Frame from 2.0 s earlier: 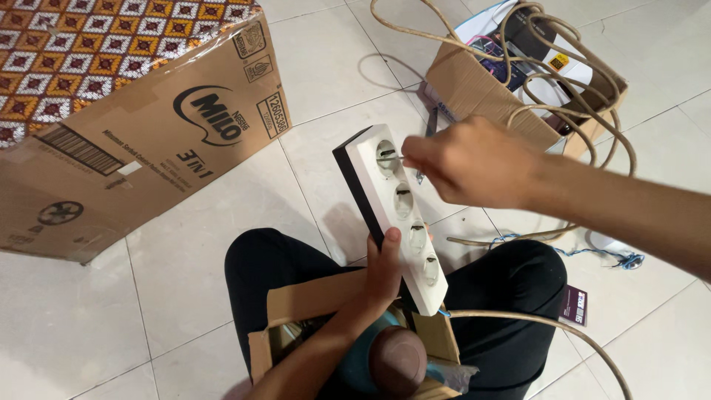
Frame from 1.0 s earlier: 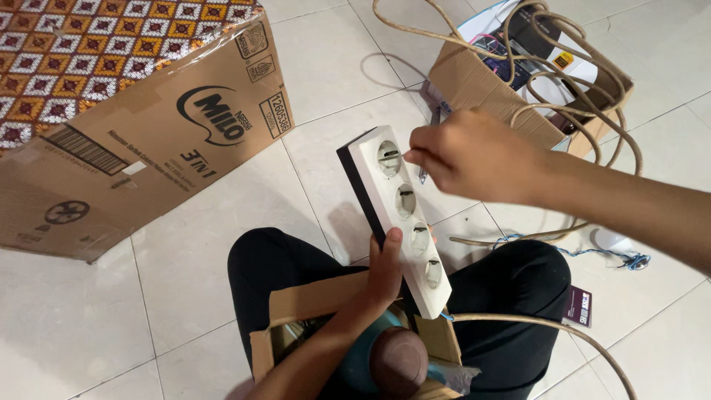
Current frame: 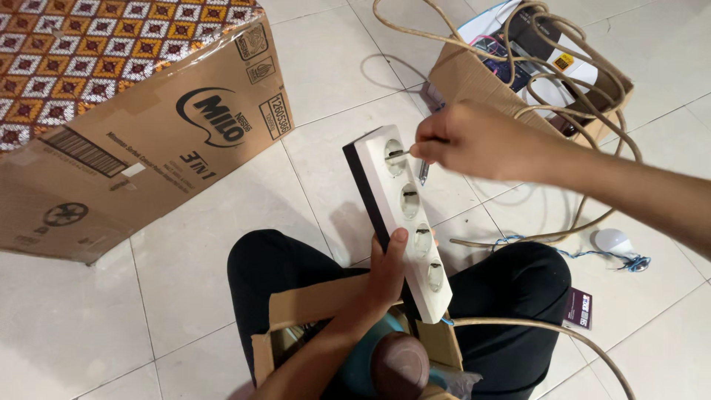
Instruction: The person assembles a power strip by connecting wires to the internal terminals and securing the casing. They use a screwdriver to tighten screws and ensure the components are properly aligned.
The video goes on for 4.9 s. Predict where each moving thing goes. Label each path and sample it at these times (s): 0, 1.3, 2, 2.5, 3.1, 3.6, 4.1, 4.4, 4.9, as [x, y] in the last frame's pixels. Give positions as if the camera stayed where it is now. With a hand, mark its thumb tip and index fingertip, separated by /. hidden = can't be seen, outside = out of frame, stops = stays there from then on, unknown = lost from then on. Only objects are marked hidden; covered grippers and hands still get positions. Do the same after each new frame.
white four-socket power strip: [404, 220] [355, 212] [360, 208] [364, 204] stops
small black-handled screwdriver: [416, 150] [432, 266] [465, 225] [436, 250] [433, 249] [427, 255] [429, 263] [426, 264] [448, 215]
left hand: [402, 229]/[423, 228] [328, 212]/[372, 201] [329, 209]/[377, 196] [327, 210]/[370, 200] [324, 209]/[371, 190] stops
right hand: [419, 148]/[438, 162] [437, 266]/[435, 261] [441, 220]/[441, 218] [400, 261]/[397, 253] [401, 259]/[396, 253] [399, 259]/[390, 245] [395, 261]/[389, 251] [390, 263]/[385, 255] [447, 212]/[441, 211]

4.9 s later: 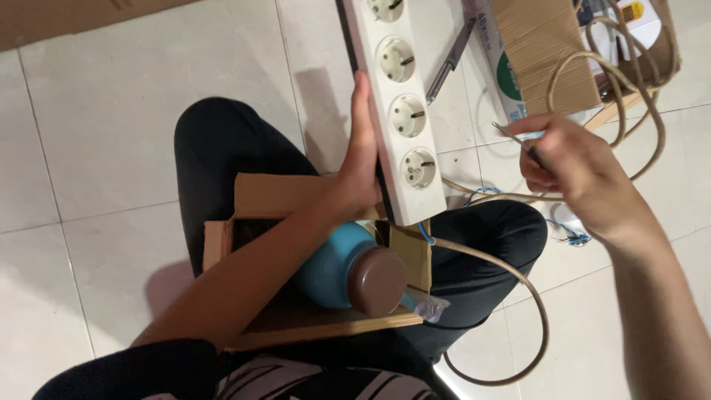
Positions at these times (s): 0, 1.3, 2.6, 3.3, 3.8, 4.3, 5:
small black-handled screwdriver: [526, 146] [468, 174] [455, 170] [456, 157] [452, 158] [447, 157] [448, 165]
right hand: [534, 141]/[511, 137] [462, 175]/[520, 170] [486, 167]/[479, 154] [480, 155]/[482, 138] [463, 153]/[487, 146] [460, 157]/[474, 142] [458, 164]/[481, 165]

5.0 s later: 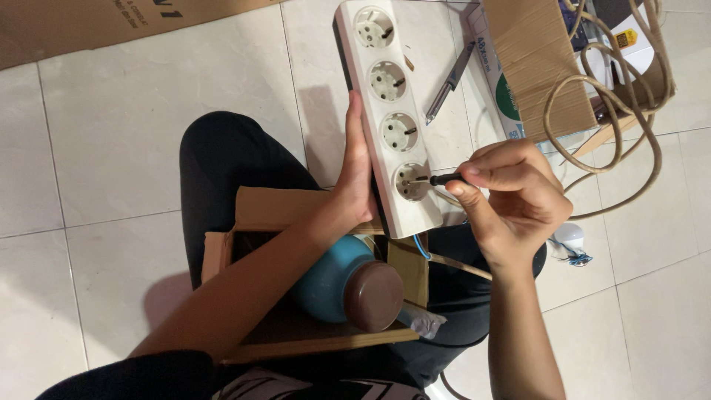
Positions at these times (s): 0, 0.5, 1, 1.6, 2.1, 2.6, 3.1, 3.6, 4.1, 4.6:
small black-handled screwdriver: [440, 179] [443, 181] [458, 175] [451, 180] stops
right hand: [450, 178]/[471, 179] [447, 182]/[459, 170] [454, 177]/[484, 171] [451, 178]/[471, 170] [457, 179]/[477, 172] [459, 186]/[463, 169] [449, 183]/[475, 187] [461, 187]/[469, 180] [444, 176]/[481, 180] [467, 182]/[459, 172]

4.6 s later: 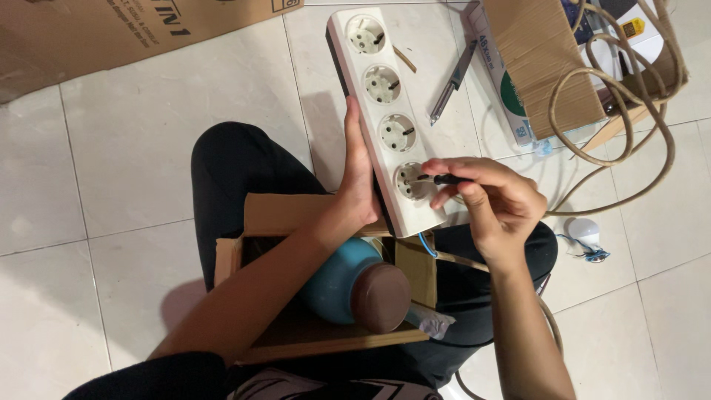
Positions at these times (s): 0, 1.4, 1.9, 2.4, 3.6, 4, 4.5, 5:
left hand: [347, 101]/[409, 107] [348, 104]/[404, 108] [352, 105]/[406, 110] [355, 105]/[404, 108] [356, 105]/[398, 107] [353, 104]/[400, 105] [362, 109]/[399, 110] [357, 109]/[392, 112]
right hand: [464, 180]/[455, 170] [451, 188]/[454, 176] [439, 185]/[466, 167] [452, 184]/[463, 176] [451, 183]/[477, 178] [459, 184]/[460, 175] [448, 183]/[476, 185] [463, 189]/[464, 181]

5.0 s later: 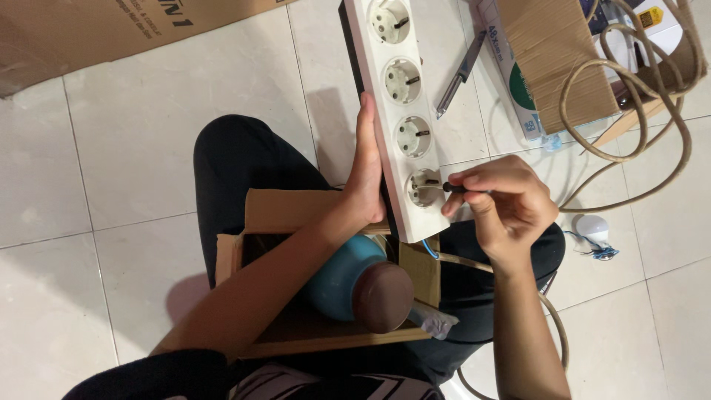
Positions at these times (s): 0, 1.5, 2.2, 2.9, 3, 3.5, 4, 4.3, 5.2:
white four-socket power strip: [401, 111] [420, 116] [432, 116] [443, 123] [435, 122] [447, 124] [439, 118] [432, 124] [496, 119]
small black-handled screwdriver: [451, 187] [481, 197] [498, 195] [478, 195] [477, 192] [474, 199] [476, 194] [478, 191] [589, 215]
left hand: [360, 102]/[398, 104] [368, 109]/[418, 114] [375, 108]/[428, 115] [376, 117]/[427, 130] [369, 113]/[422, 128] [377, 124]/[428, 138] [369, 113]/[421, 123] [372, 125]/[413, 127] [394, 101]/[424, 89]
right hand: [471, 186]/[472, 178] [474, 205]/[475, 191] [461, 196]/[472, 194] [457, 193]/[452, 198] [454, 199]/[448, 199] [436, 193]/[430, 203] [455, 207]/[448, 191] [438, 196]/[452, 203] [440, 207]/[498, 180]

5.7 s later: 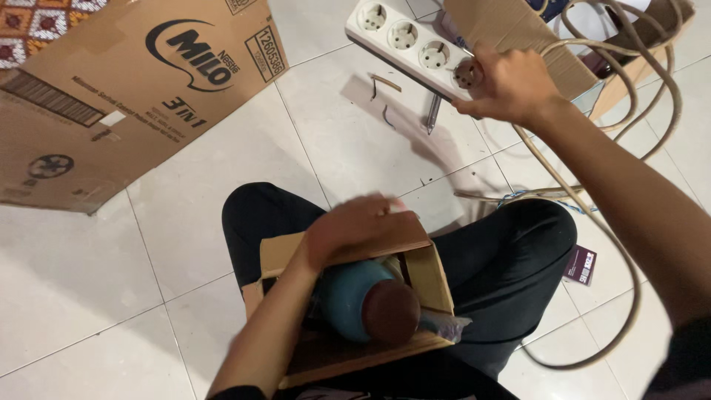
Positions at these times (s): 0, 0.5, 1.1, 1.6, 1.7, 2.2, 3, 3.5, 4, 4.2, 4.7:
white four-socket power strip: [418, 50] [372, 122] [380, 130] [380, 130] [380, 130] [380, 130] [380, 130] [380, 130] [362, 131] [359, 139] [398, 88]
small black-handled screwdriver: [471, 56] [410, 131] [379, 188] [381, 199] stops
left hand: [401, 221]/[407, 206] [404, 230]/[388, 225] [385, 234]/[384, 225] [391, 193]/[401, 169] [396, 166]/[393, 152] [358, 44]/[370, 11] [557, 173]/[637, 147] outside [326, 92]/[302, 95] [319, 102]/[302, 108] [318, 51]/[331, 48]
right hand: [459, 110]/[487, 65] [400, 160]/[414, 137] [381, 196]/[384, 171] [413, 166]/[415, 176] [432, 147]/[434, 166] [467, 122]/[467, 31] [585, 52]/[488, 34] [615, 103]/outside [378, 179]/[397, 136] [384, 183]/[396, 152] [450, 144]/[458, 91]

